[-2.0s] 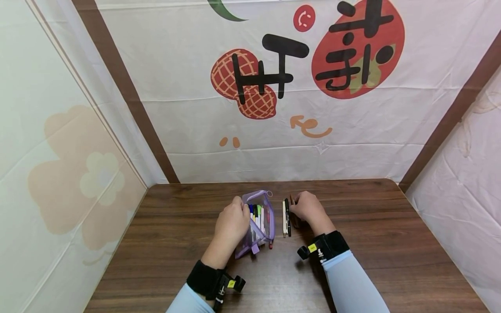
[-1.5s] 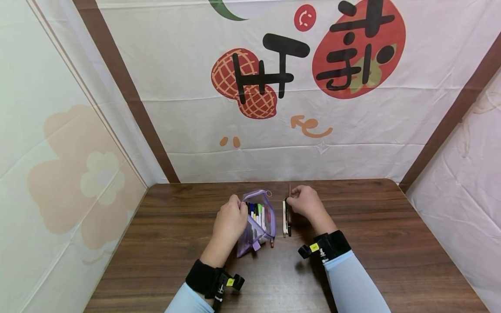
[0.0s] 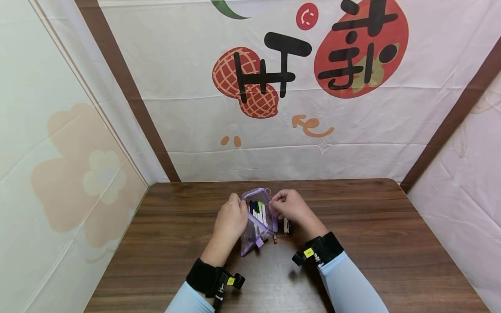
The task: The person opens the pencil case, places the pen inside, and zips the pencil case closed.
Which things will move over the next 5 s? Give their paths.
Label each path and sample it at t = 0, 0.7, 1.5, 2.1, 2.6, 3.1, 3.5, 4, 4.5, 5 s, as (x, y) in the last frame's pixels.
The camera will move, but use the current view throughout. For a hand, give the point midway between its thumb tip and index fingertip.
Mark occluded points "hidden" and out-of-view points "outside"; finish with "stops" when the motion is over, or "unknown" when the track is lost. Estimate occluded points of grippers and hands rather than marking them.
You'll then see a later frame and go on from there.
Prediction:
black pen: (290, 226) (289, 217) (293, 217) (295, 217) (290, 209) (273, 203) (262, 208) (253, 214) hidden hidden
left hand: (232, 204) (228, 204) (225, 203) (226, 203) (227, 203) (228, 203) (228, 203) (228, 203) (225, 201) (223, 200)
right hand: (261, 204) (277, 204) (281, 205) (280, 205) (279, 193) (268, 187) (255, 195) (248, 207) (261, 200) (264, 201)

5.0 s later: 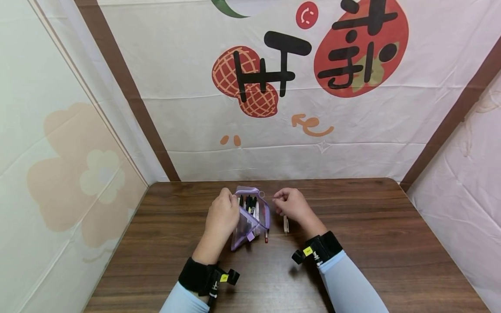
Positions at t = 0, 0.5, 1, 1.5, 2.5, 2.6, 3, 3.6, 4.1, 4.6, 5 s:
red-capped pen: (266, 236) (266, 236) (265, 223) (275, 220) (276, 211) (275, 207) (270, 203) (254, 214) stops
right hand: (264, 200) (258, 209) (254, 212) (261, 213) (268, 193) (268, 191) (265, 188) (247, 204) (248, 205) (266, 198) (276, 200)

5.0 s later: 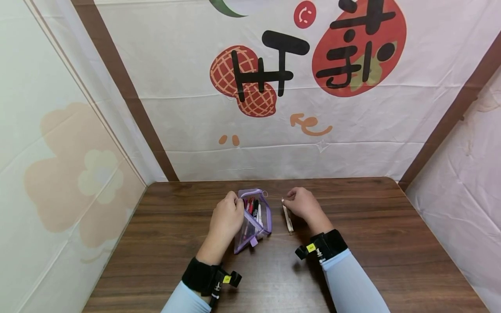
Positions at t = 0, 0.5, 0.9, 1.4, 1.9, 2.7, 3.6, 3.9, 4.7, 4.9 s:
cream white pen: (287, 216) (287, 216) (291, 216) (286, 210) (273, 201) (249, 219) (250, 217) (250, 217) hidden hidden
left hand: (229, 203) (229, 203) (229, 204) (229, 203) (230, 202) (229, 204) (230, 203) (232, 204) (242, 208) (237, 201)
right hand: (275, 199) (275, 206) (277, 206) (277, 195) (266, 187) (244, 204) (258, 196) (256, 198) (259, 193) (259, 190)

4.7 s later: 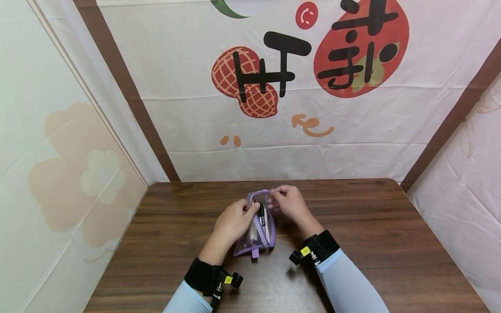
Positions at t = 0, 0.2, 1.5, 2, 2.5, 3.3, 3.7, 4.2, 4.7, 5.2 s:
purple mesh pencil case: (257, 224) (256, 224) (258, 224) (259, 223) (260, 222) (259, 220) (255, 218) stops
left hand: (244, 208) (238, 202) (259, 185) (255, 184) (253, 182) (247, 179) (243, 178) (239, 176) (239, 175) (244, 176)
right hand: (260, 194) (260, 191) (255, 183) (252, 186) (254, 193) (254, 205) (252, 214) (251, 228) (259, 240) (260, 246)

